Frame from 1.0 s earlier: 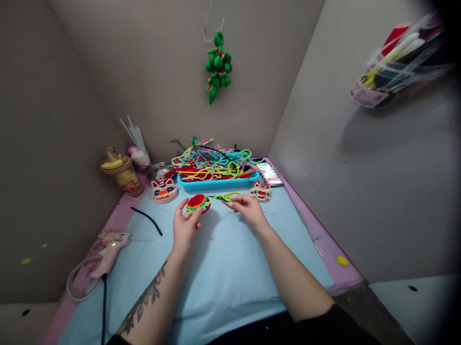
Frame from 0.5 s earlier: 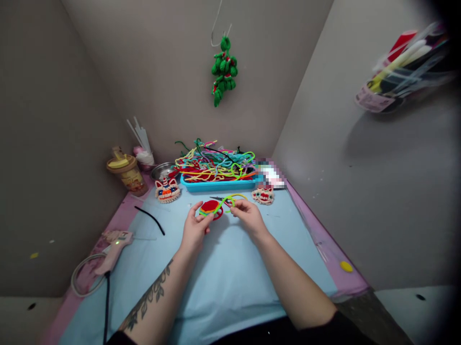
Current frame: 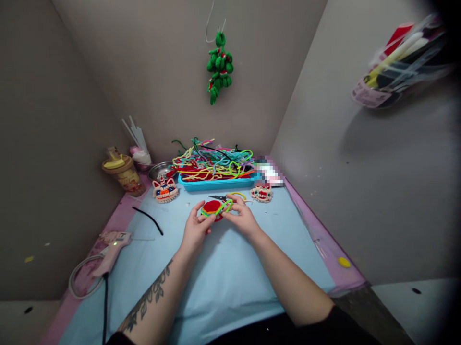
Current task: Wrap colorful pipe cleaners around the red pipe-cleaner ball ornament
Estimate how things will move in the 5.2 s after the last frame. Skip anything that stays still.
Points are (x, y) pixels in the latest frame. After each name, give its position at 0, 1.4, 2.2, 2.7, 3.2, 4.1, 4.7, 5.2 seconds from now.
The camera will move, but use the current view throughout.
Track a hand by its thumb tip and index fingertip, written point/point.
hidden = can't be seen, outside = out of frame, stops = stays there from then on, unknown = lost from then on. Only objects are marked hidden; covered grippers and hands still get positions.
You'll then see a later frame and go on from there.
right hand: (222, 212)/(223, 213) (220, 215)/(215, 214) (220, 214)/(218, 214) (221, 216)/(216, 217) (213, 225)/(210, 221) (222, 211)/(223, 209) stops

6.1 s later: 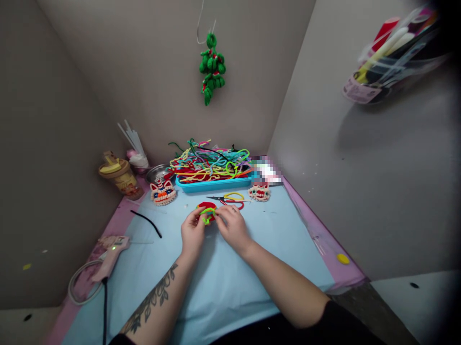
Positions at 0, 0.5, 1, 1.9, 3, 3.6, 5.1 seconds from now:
left hand: (207, 214)/(206, 209) (212, 215)/(210, 208) (210, 215)/(204, 206) (215, 215)/(200, 200) (211, 213)/(196, 200) stops
right hand: (219, 216)/(212, 214) (224, 213)/(217, 213) (222, 215)/(216, 216) (221, 214)/(216, 216) (217, 216)/(214, 216) (223, 211)/(224, 215) (216, 215)/(219, 214)

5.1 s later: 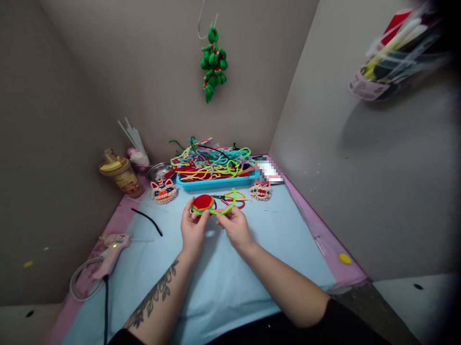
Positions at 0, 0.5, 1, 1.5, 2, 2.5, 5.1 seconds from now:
red pipe-cleaner ball ornament with lime green wrapping: (203, 204) (206, 205) (210, 206) (215, 205) (214, 204) (213, 203) (222, 194)
right hand: (217, 214)/(219, 213) (212, 216)/(216, 210) (219, 210)/(218, 214) (225, 206)/(222, 210) (220, 209)/(218, 207) (221, 209)/(219, 204) (227, 200)/(230, 200)

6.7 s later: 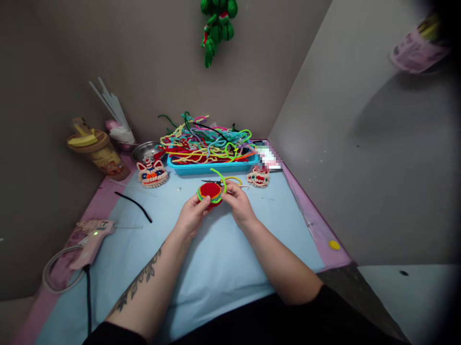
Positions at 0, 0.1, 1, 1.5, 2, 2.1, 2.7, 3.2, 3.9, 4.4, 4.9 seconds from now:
left hand: (212, 197)/(213, 194) (211, 196)/(212, 192) (208, 196)/(199, 192) (207, 196)/(198, 191) (208, 197)/(200, 192) (209, 198)/(202, 192) (210, 199)/(206, 194) (207, 197)/(202, 191) (211, 199)/(203, 193) (207, 196)/(193, 198) (211, 199)/(194, 187)
right hand: (222, 193)/(224, 195) (221, 193)/(224, 194) (216, 200)/(219, 190) (212, 202)/(209, 203) (216, 199)/(215, 202) (216, 199)/(215, 202) (215, 199)/(215, 201) (219, 195)/(218, 198) (218, 194)/(218, 198) (218, 197)/(216, 200) (216, 198)/(215, 201)

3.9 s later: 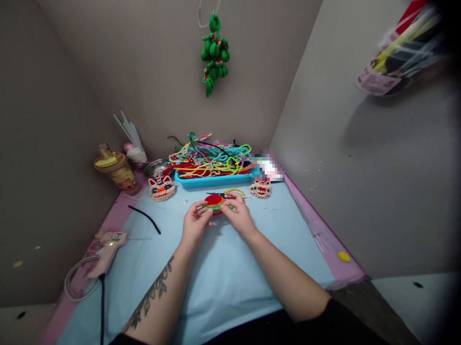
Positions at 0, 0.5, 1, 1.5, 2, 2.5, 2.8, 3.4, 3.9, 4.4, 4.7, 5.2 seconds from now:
left hand: (215, 209)/(208, 205) (211, 207)/(198, 209) (214, 209)/(199, 199) (214, 209)/(201, 198) (215, 208)/(201, 196) (214, 210)/(201, 198) (211, 207)/(202, 197) (216, 209)/(199, 198) (216, 210)/(199, 199) (215, 209)/(200, 199) (219, 212)/(199, 198) (214, 209)/(208, 202)

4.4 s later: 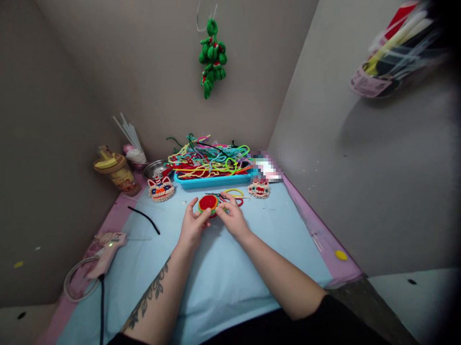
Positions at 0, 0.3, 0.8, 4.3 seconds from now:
red pipe-cleaner ball ornament with lime green wrapping: (208, 204) (208, 206) (210, 206) (196, 203)
left hand: (214, 209)/(199, 199) (218, 212)/(198, 198) (213, 210)/(207, 203) (200, 207)/(193, 197)

